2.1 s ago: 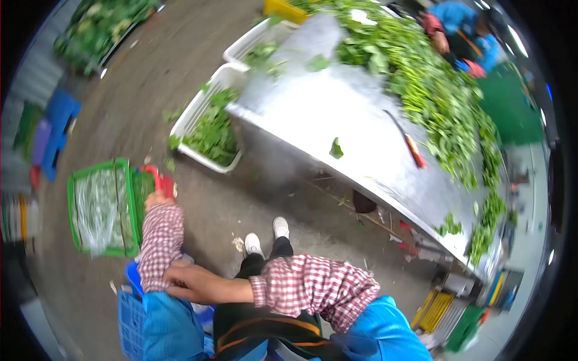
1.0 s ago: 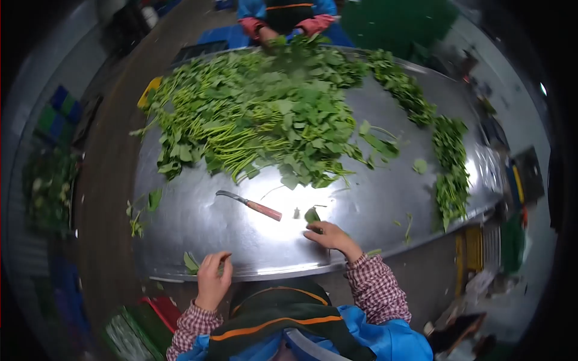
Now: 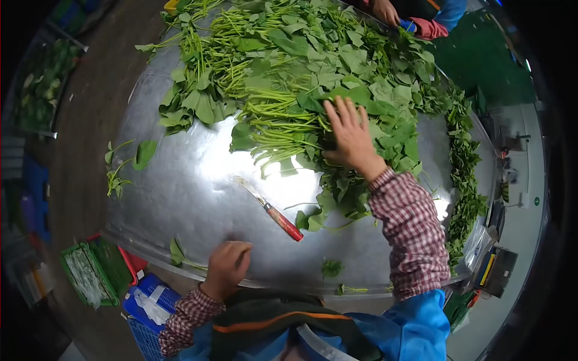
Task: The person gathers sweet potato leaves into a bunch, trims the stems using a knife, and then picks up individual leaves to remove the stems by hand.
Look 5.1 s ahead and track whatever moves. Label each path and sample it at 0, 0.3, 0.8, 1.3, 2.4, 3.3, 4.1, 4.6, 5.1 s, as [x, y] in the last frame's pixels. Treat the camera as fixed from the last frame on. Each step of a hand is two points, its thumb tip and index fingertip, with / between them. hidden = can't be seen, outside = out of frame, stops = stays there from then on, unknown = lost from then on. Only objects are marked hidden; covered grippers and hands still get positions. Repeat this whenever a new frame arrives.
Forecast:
curved knife with red handle: [270, 209] [270, 209] [270, 209] [270, 209] [270, 208] [260, 268] [250, 250] [259, 257] [257, 262]
large bundle of sweet potato leaves: [357, 122] [367, 124] [449, 191] [423, 231] [170, 189] [237, 251] [241, 259] [236, 268] [195, 227]
left hand: [246, 253]/[249, 247] [232, 255]/[234, 249] [294, 261]/[302, 252] [320, 183]/[324, 173] [117, 231]/[129, 207] [203, 280]/[217, 258] [225, 284]/[236, 270] [228, 294]/[237, 279] [207, 269]/[220, 254]
right hand: [329, 150]/[330, 102] [361, 139]/[372, 98] [492, 250]/[493, 240] [463, 293]/[467, 282] [282, 234]/[285, 220] [251, 289]/[251, 270] [260, 266]/[264, 263] [269, 274]/[271, 268] [258, 278]/[265, 262]

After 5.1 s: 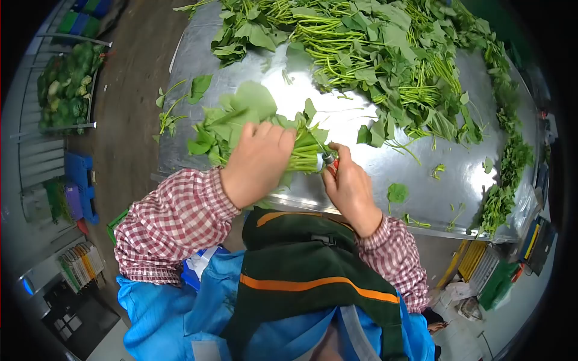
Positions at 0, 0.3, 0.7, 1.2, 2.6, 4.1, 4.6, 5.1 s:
curved knife with red handle: [327, 156] [380, 180] [375, 177] stops
large bundle of sweet potato leaves: [257, 135] [309, 99] [292, 113] stops
small bunch of sweet potato sprigs: hidden hidden [269, 111] [244, 117] [214, 154] [215, 150] [230, 142] [218, 154]
left hand: [275, 156]/[290, 133] [282, 138]/[309, 118] [277, 152]/[273, 148] [255, 156]/[259, 150] [225, 159]/[234, 153] [229, 151]/[245, 141] [251, 162]/[260, 150] [231, 151]/[243, 140]
right hand: [330, 170]/[337, 150] [373, 189]/[380, 182] [342, 166]/[342, 157] [335, 133]/[342, 113] [277, 159]/[282, 150] [265, 183]/[263, 177] [249, 151]/[255, 133] [283, 148]/[278, 158]

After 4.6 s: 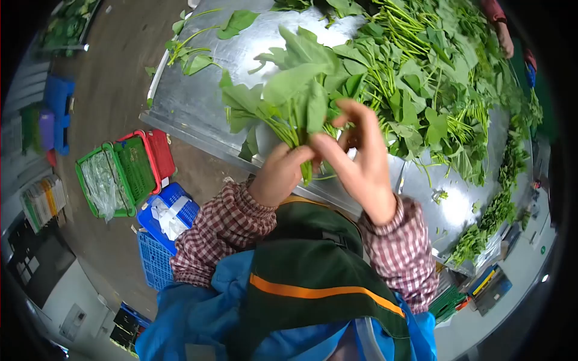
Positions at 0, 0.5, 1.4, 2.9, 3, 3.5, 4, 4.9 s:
small bunch of sweet potato sprigs: [289, 108] [260, 116] [281, 151] [253, 106] [289, 116] [240, 108] [270, 112] [156, 100]
left hand: [310, 144]/[322, 131] [281, 117]/[298, 109] [304, 174]/[317, 173] [280, 145]/[282, 128] [310, 148]/[318, 139] [259, 111]/[271, 107] [313, 136]/[316, 127] [191, 96]/[202, 94]
right hand: [325, 133]/[337, 114] [369, 148]/[359, 157] [361, 141]/[368, 137] [351, 136]/[350, 140] [314, 150]/[313, 148] [359, 124]/[367, 121] [328, 144]/[335, 128] [308, 201]/[296, 183]

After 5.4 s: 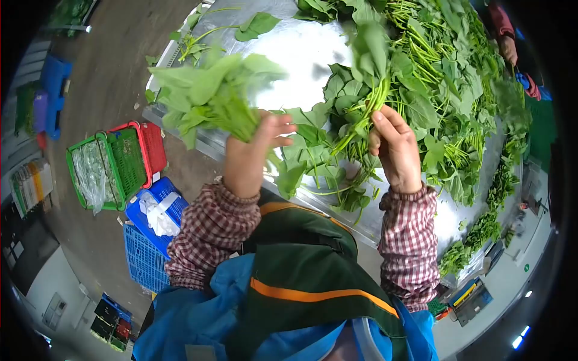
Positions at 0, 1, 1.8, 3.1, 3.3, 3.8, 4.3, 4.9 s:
small bunch of sweet potato sprigs: [221, 104] [254, 102] [314, 119] [302, 115] [261, 92] [264, 101] [324, 127] [341, 131]
left hand: [271, 116]/[279, 115] [282, 123]/[285, 109] [327, 151]/[341, 155] [326, 133]/[329, 133] [291, 110]/[296, 105] [285, 119]/[294, 112] [346, 153]/[352, 148] [355, 155]/[354, 154]
right hand: [377, 115]/[369, 110] [335, 184]/[333, 176] [343, 129]/[337, 130] [344, 204]/[341, 197] [378, 160]/[379, 159] [401, 154]/[404, 154] [366, 168]/[369, 156] [397, 210]/[407, 202]

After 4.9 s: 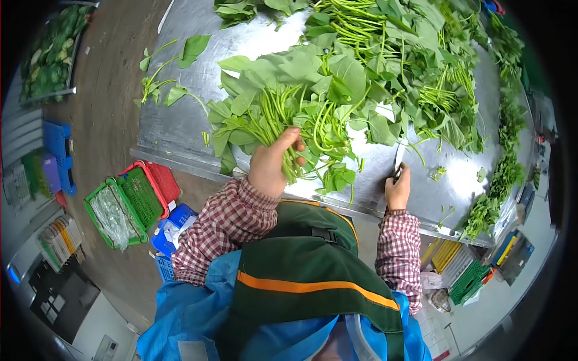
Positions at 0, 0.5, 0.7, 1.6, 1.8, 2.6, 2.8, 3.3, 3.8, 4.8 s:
curved knife with red handle: [397, 170] [380, 185] [370, 175] [375, 166] stops
small bunch of sweet potato sprigs: [269, 113] [316, 123] [313, 116] [268, 127] [214, 120] [207, 106] [205, 114] [213, 128] [219, 112] [215, 115]
left hand: [292, 131]/[294, 130] [351, 140]/[348, 141] [345, 133]/[341, 134] [271, 147]/[283, 144] [228, 129]/[239, 124] [251, 132]/[253, 121] [250, 130]/[251, 120] [232, 133]/[242, 130] [241, 122]/[255, 113] [260, 131]/[266, 117]
right hand: [392, 177]/[401, 166] [369, 188]/[376, 170] [365, 183]/[370, 177] [298, 175]/[299, 165] [294, 198]/[287, 188] [370, 95]/[372, 93] [374, 88]/[371, 84] [329, 118]/[339, 112] [256, 146]/[263, 135] [289, 145]/[292, 136]

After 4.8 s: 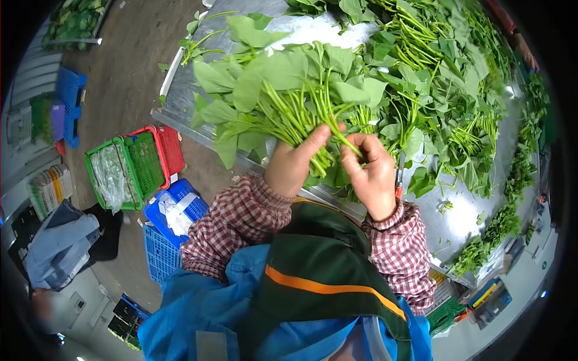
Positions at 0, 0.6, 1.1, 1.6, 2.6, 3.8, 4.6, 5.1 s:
small bunch of sweet potato sprigs: [280, 101] [278, 114] [277, 110] [258, 113] [247, 104] [332, 115] [286, 86] [259, 101]
left hand: [325, 132]/[331, 119] [306, 129]/[315, 132] [337, 141]/[335, 138] [304, 131]/[304, 129] [288, 117]/[291, 114] [369, 161]/[371, 151] [323, 122]/[322, 119] [294, 106]/[298, 108]
right hand: [344, 152]/[349, 145] [369, 136]/[374, 134] [359, 155]/[361, 148] [363, 151]/[361, 152] [350, 201]/[349, 188] [384, 162]/[371, 147] [361, 186]/[367, 167] [330, 204]/[324, 192]

